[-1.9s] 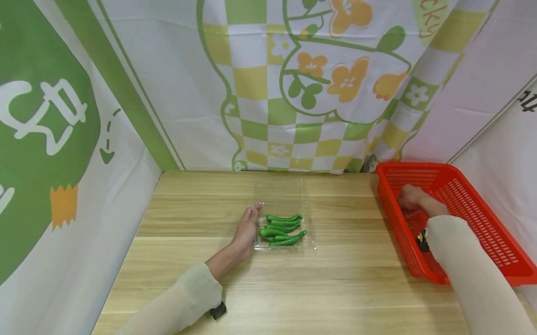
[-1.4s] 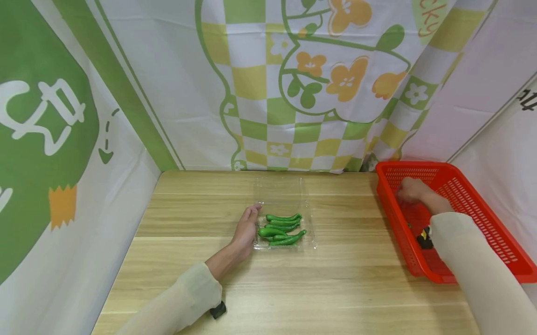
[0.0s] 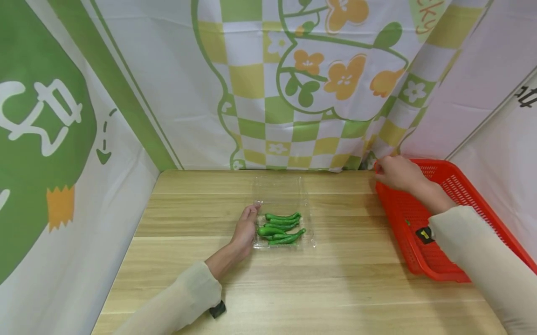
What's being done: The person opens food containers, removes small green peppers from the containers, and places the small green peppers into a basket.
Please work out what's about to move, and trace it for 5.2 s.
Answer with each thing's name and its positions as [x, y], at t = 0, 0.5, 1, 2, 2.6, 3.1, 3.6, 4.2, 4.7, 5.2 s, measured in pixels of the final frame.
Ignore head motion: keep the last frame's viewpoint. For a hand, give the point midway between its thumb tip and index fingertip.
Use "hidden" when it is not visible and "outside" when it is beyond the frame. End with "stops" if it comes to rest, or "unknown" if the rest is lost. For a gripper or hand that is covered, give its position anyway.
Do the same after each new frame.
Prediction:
right hand: [367, 177] [344, 183] [329, 192] [295, 217] [284, 235] [283, 238] [285, 236] stops

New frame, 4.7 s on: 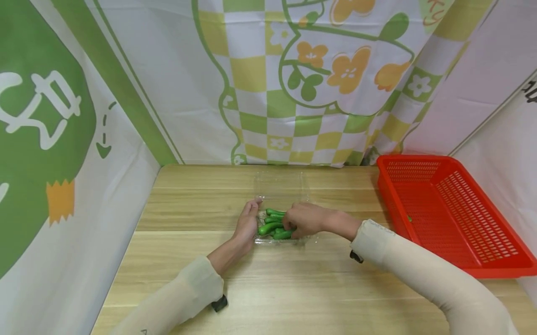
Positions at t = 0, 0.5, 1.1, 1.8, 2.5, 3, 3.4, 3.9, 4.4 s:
small green pepper: [281, 232] [285, 230] [286, 224] [291, 204] [320, 185] [349, 172] [374, 163] [399, 161] [410, 171]
right hand: [286, 232] [287, 229] [286, 227] [291, 211] [317, 192] [341, 178] [366, 172] [388, 169] [398, 175]

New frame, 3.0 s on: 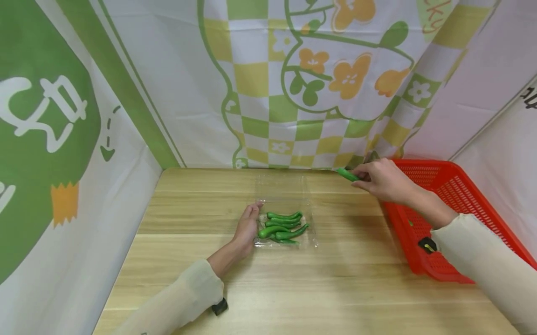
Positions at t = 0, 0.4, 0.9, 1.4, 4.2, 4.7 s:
small green pepper: [350, 176] [375, 167] [400, 165] [411, 175] hidden hidden
right hand: [342, 182] [367, 176] [389, 173] [399, 179] unknown

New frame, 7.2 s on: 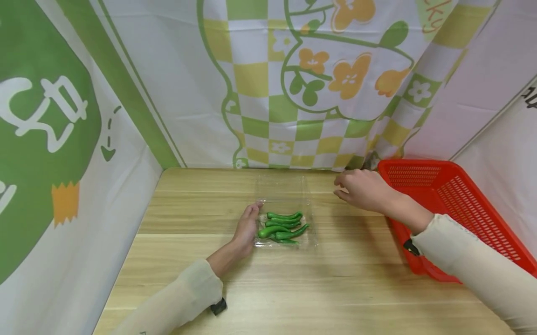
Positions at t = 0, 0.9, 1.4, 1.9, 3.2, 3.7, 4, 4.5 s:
right hand: [328, 190] [293, 220] [284, 232] [286, 234] [286, 236] [286, 234] [288, 233] [291, 229]

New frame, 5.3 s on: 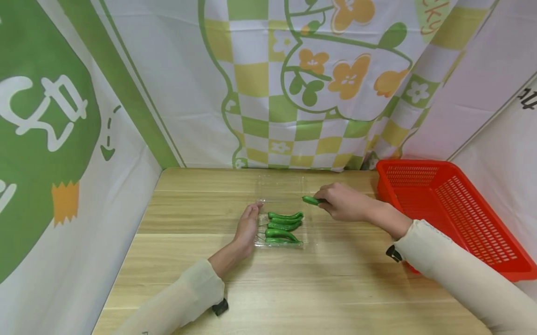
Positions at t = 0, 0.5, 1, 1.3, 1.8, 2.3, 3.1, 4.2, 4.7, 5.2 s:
small green pepper: [313, 201] [336, 188] [360, 174] [373, 170] [394, 172] [410, 179] [417, 198] [409, 211] stops
right hand: [311, 206] [332, 193] [353, 180] [366, 177] [385, 178] [400, 185] [404, 201] [398, 208] [396, 211] [396, 206]

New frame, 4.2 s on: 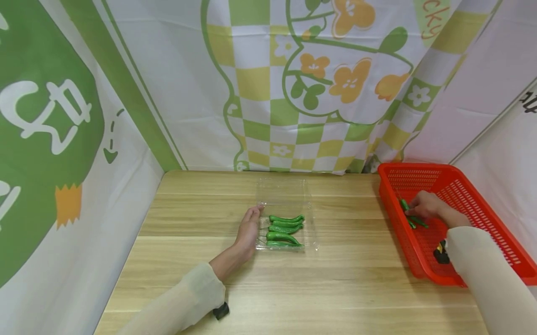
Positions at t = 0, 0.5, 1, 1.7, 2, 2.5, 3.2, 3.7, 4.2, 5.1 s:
right hand: [400, 212] [397, 214] [398, 209] [404, 190] [401, 183] [382, 174] [342, 182] [312, 205] [292, 222] [278, 238]

